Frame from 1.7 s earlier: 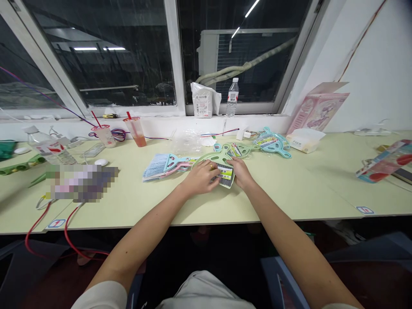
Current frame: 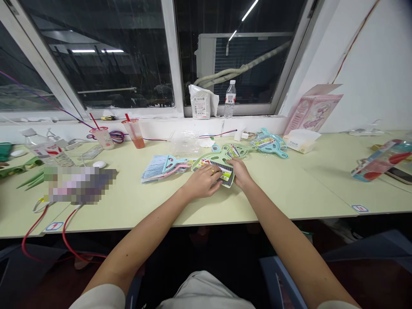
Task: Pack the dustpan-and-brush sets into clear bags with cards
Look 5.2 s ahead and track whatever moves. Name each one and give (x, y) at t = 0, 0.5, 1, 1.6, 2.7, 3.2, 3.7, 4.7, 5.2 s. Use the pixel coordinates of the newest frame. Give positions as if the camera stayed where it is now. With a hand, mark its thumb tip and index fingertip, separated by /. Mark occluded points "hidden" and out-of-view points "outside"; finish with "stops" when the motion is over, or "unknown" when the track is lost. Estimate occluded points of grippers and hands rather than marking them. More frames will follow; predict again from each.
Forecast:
green dustpan-and-brush set with card: (220, 168) (215, 167) (216, 165) (233, 155) (192, 164) (181, 164) (168, 152) (168, 157) (168, 158)
clear plastic bag: (185, 142) (185, 142) (185, 142) (185, 142) (185, 142) (185, 142) (195, 154) (192, 160) (192, 161)
left hand: (222, 182)/(224, 177) (177, 136)/(178, 137) (173, 131)/(174, 134) (183, 164)/(186, 162) (181, 160)/(178, 157) (176, 160)/(172, 156) (160, 150)/(158, 146) (161, 154)/(157, 150) (162, 154)/(158, 150)
right hand: (225, 161)/(227, 157) (226, 161)/(228, 157) (227, 160)/(229, 155) (244, 155)/(248, 153) (202, 163)/(208, 157) (204, 163)/(207, 161) (209, 151)/(212, 152) (196, 158)/(204, 156) (197, 157)/(202, 153)

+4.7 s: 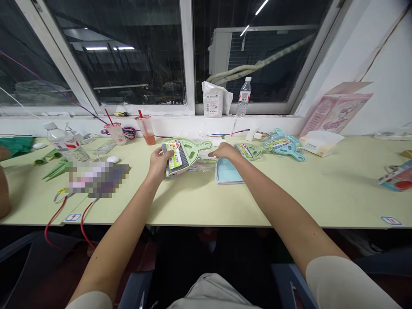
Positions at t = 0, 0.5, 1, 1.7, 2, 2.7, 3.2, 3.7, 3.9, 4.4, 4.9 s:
green dustpan-and-brush set with card: (181, 154) (181, 155) (182, 156) (187, 151) (197, 149) (205, 157) (204, 158) (206, 156) (206, 154) (206, 152) (211, 152)
clear plastic bag: (205, 159) (205, 159) (233, 152) (232, 155) (233, 157) (225, 160) (217, 159) (214, 158) (215, 158) stops
left hand: (175, 151)/(170, 147) (176, 151)/(171, 147) (177, 151)/(172, 146) (183, 146)/(178, 140) (194, 143)/(188, 138) (203, 150)/(197, 150) (204, 153)/(194, 151) (194, 145)/(200, 148) (192, 141)/(203, 151) (193, 142)/(200, 147) unknown
right hand: (208, 157)/(217, 155) (210, 156)/(216, 151) (244, 146)/(250, 146) (249, 146)/(252, 148) (243, 149)/(244, 149) (233, 157)/(233, 151) (231, 158)/(231, 154) (233, 156)/(232, 153) (234, 155)/(233, 152) (235, 154)/(234, 151) (238, 147)/(234, 151)

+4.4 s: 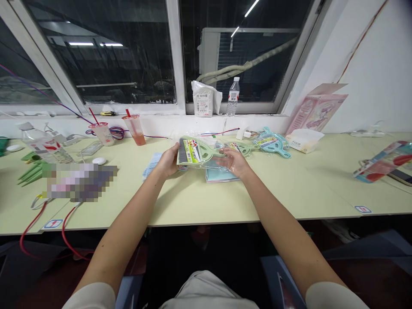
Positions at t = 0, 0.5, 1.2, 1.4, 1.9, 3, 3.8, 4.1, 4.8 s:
green dustpan-and-brush set with card: (196, 151) (200, 152) (209, 152) (210, 151) (210, 142) (210, 168) (210, 170) (211, 170) (213, 177)
clear plastic bag: (203, 154) (204, 154) (205, 153) (206, 152) (207, 145) (208, 170) (209, 171) (209, 170) (210, 177)
right hand: (223, 153)/(223, 150) (226, 146)/(223, 150) (232, 153)/(232, 149) (234, 154)/(234, 150) (235, 151)/(239, 150) (224, 156)/(225, 152) (221, 154)/(228, 155) (221, 154)/(218, 154) (206, 164)/(200, 166)

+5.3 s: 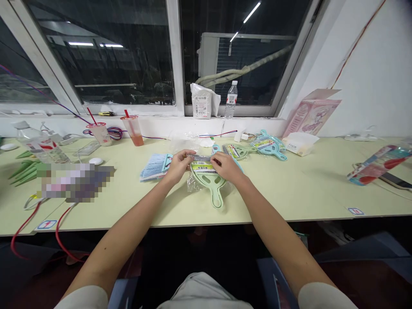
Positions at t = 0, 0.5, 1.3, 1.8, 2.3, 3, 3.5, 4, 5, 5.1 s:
green dustpan-and-brush set with card: (208, 173) (207, 170) (208, 166) (203, 151) (210, 152) (237, 148) (233, 148) (230, 146) stops
clear plastic bag: (206, 174) (205, 171) (207, 168) (203, 153) (209, 154) (237, 149) (233, 149) (232, 147) stops
blue hand brush: (158, 165) (158, 165) (158, 165) (158, 165) (158, 165) (158, 165) (158, 165) (158, 165) (165, 158) (166, 156)
left hand: (195, 158)/(196, 153) (192, 155)/(192, 153) (188, 151)/(190, 152) (186, 149)/(184, 149) (195, 157)/(193, 153) (197, 167)/(203, 168) (191, 165)/(197, 164) (190, 164)/(188, 163) (188, 160)/(190, 160) (188, 159)/(191, 159)
right hand: (213, 161)/(212, 165) (222, 157)/(223, 159) unknown

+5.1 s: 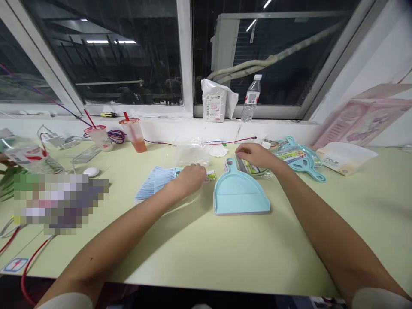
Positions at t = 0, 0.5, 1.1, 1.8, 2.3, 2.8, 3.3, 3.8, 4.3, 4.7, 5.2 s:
blue hand brush: (167, 177) (167, 171) (167, 171) (235, 192) (238, 190) (231, 178) (217, 166) (209, 159) (241, 185) (245, 184) (235, 191)
left hand: (196, 179)/(200, 178) (195, 175)/(200, 170) (198, 173)/(206, 163) (233, 162)/(229, 163) (227, 150)/(227, 152) (214, 139)/(215, 141) (200, 131)/(201, 135) (190, 127)/(191, 130) (225, 146)/(224, 149) (228, 176)/(223, 176) (221, 180)/(220, 183)
right hand: (238, 156)/(237, 157) (242, 157)/(241, 158) (239, 161)/(237, 158) (241, 177)/(244, 176) (236, 175)/(241, 172) (238, 173)/(248, 176) (221, 164)/(228, 173) (232, 183)/(249, 187) (239, 169)/(237, 164) (243, 173)/(244, 169) (237, 181)/(240, 172)

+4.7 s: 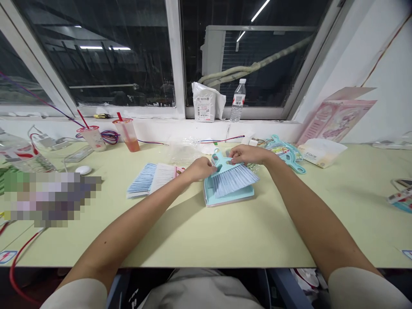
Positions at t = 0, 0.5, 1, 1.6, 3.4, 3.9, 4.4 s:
blue hand brush: (230, 173) (222, 181) (222, 182) (224, 182) (218, 155) (221, 151) (223, 147)
blue dustpan: (229, 193) (229, 193) (224, 188) (225, 188) (214, 151) (218, 146) (222, 142)
left hand: (216, 169)/(212, 170) (210, 173)/(209, 176) (208, 172)/(220, 162) (209, 174)/(219, 164) (181, 144)/(185, 143) (165, 151)/(166, 154) (175, 144)/(172, 138)
right hand: (229, 165)/(231, 162) (224, 174)/(228, 166) (219, 171)/(229, 171) (220, 171)/(227, 170) (223, 144)/(221, 146) unknown

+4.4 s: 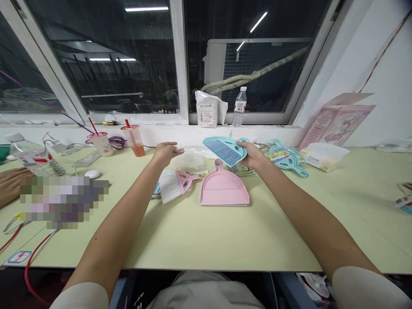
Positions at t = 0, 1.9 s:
left hand: (180, 148)/(177, 143) (189, 171)/(185, 172)

